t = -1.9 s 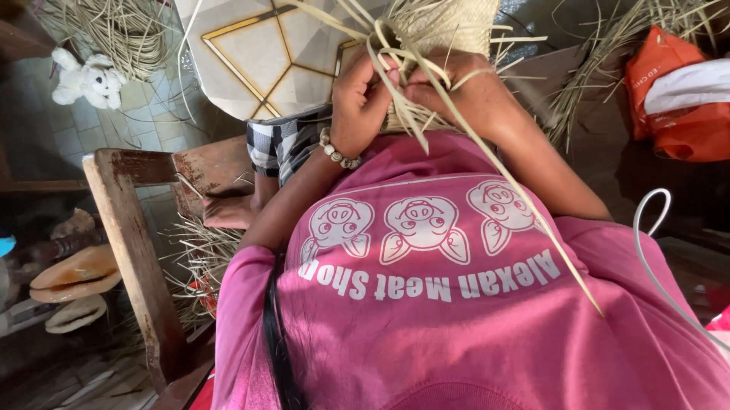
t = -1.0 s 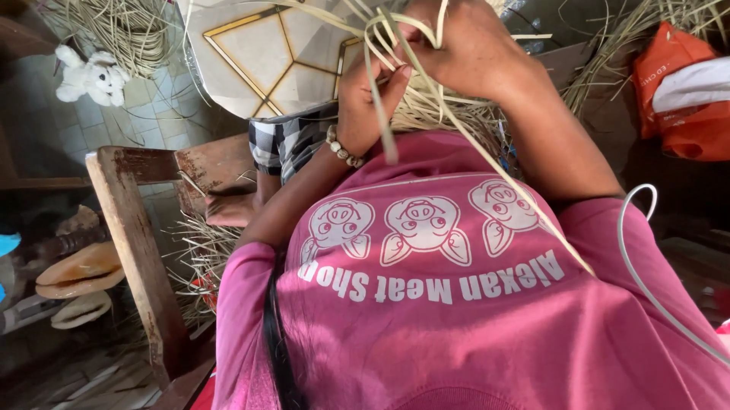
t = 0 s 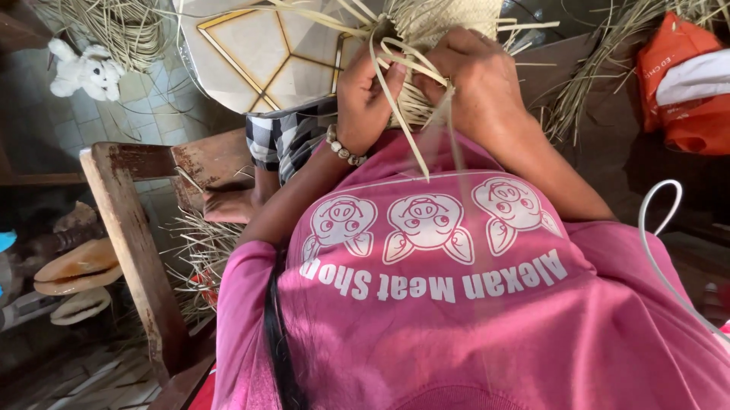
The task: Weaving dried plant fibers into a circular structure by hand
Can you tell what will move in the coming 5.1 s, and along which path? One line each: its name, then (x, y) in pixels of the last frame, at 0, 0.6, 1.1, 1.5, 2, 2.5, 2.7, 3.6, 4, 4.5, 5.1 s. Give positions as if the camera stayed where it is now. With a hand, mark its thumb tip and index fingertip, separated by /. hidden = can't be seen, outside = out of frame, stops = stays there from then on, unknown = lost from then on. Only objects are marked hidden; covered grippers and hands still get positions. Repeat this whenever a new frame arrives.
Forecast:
woven straw basket with loose fiber ends: (433, 51) (436, 48) (433, 64) (438, 62) (424, 38) (436, 45) (456, 56) (449, 68) (450, 71) (452, 75) (460, 74)
left hand: (401, 62)/(404, 65) (399, 58)/(403, 48) (409, 61)/(403, 59) (398, 51)/(401, 62) (377, 7)/(372, 18) (409, 29)/(399, 35) (438, 49)/(433, 49) (416, 62)/(412, 77) (410, 64)/(407, 78) (408, 70)/(409, 76) (422, 60)/(418, 60)
right hand: (425, 76)/(424, 67) (427, 77)/(423, 72) (384, 37)/(377, 49) (425, 21)/(406, 73) (427, 86)/(458, 94) (505, 142)/(498, 151) (548, 75)/(528, 85) (431, 47)/(424, 50) (423, 58)/(425, 67) (434, 58)/(424, 68) (426, 55)/(427, 57)

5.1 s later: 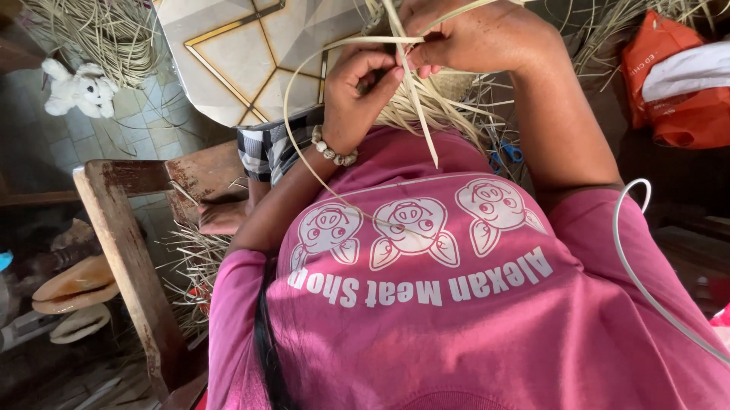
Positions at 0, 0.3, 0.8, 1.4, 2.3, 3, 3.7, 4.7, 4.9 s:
woven straw basket with loose fiber ends: (439, 82) (430, 81) (425, 75) (427, 51) (419, 53) (420, 64) (422, 75) (415, 80) (414, 80)
left hand: (401, 70)/(397, 69) (397, 65)/(389, 67) (377, 60)/(384, 57) (373, 54)/(371, 59) (343, 56)/(343, 41) (388, 52)/(382, 49) (406, 70)/(404, 37) (387, 44)/(393, 24) (351, 36)/(360, 24)
right hand: (405, 65)/(406, 66) (417, 64)/(425, 58) (400, 47)/(409, 43) (402, 140)/(385, 141) (398, 100)/(413, 97) (424, 56)/(436, 77) (419, 26)/(423, 55) unknown

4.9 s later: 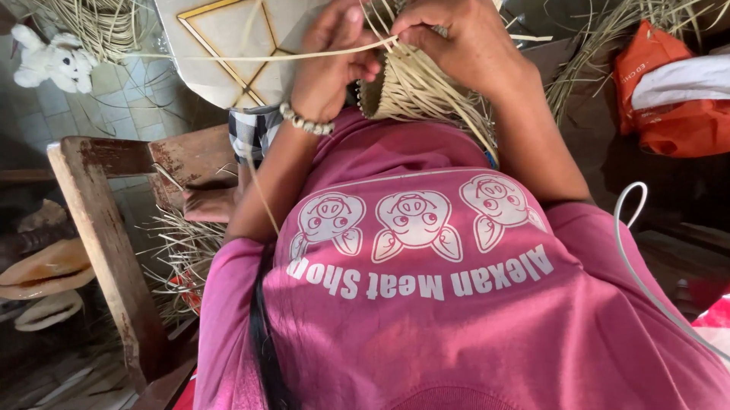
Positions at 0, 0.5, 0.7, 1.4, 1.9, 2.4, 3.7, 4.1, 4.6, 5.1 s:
woven straw basket with loose fiber ends: (424, 71) (424, 65) (427, 67) (440, 70) (435, 74) (433, 74) (435, 79) (434, 78) (434, 79) (431, 73)
left hand: (363, 19)/(372, 8) (378, 66)/(399, 49) (385, 61)/(375, 46) (394, 74)/(395, 81) (389, 68)/(397, 66) (387, 69)/(392, 64) (381, 82)/(375, 101) (378, 86)/(373, 100) (382, 90)/(381, 97) (376, 81)/(380, 87)
right hand: (401, 32)/(394, 33) (403, 32)/(398, 34) (398, 38)/(402, 39) (395, 33)/(379, 30) (378, 40)/(373, 43) (365, 46)/(370, 50) (384, 60)/(396, 70) (384, 58)/(394, 70) (384, 61)/(391, 73) (361, 46)/(373, 45)

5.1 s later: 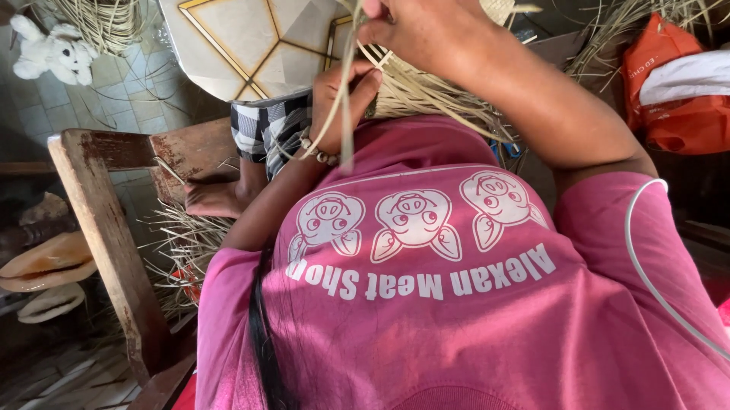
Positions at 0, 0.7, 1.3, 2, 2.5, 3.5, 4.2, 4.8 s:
woven straw basket with loose fiber ends: (436, 66) (434, 42) (430, 56) (432, 47) (436, 46) (423, 45) (427, 42) (422, 54)
left hand: (380, 74)/(383, 80) (376, 68)/(382, 79) (375, 65)/(379, 72) (377, 65)/(380, 59) (387, 68)/(381, 78) (380, 62)/(377, 69) (379, 58)/(381, 51) (383, 54)/(386, 48)
right hand: (365, 37)/(376, 37) (388, 82)/(386, 87) (404, 52)/(411, 52) (408, 70)/(394, 60) (395, 64)/(395, 71) (395, 66)/(394, 68) (397, 64)/(407, 63) (379, 70)/(378, 53)

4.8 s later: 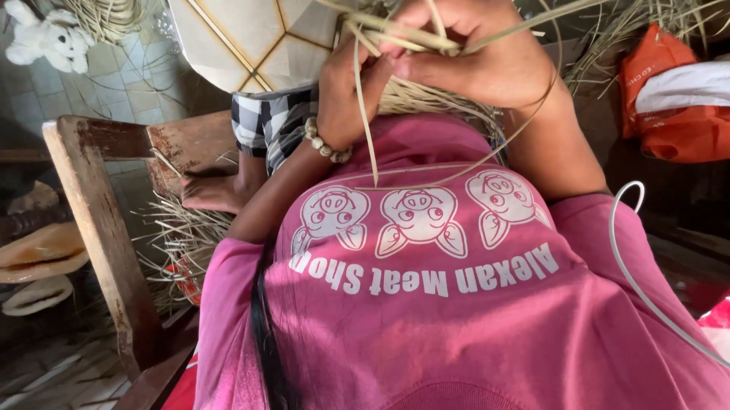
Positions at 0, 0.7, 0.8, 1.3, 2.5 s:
left hand: (394, 53)/(397, 48) (400, 66)/(385, 81) (397, 58)/(393, 59) (389, 51)/(390, 48) (407, 62)/(402, 49)
right hand: (392, 68)/(391, 51) (371, 36)/(373, 31) (383, 49)/(395, 49) (428, 89)/(423, 76) (406, 46)/(403, 54)

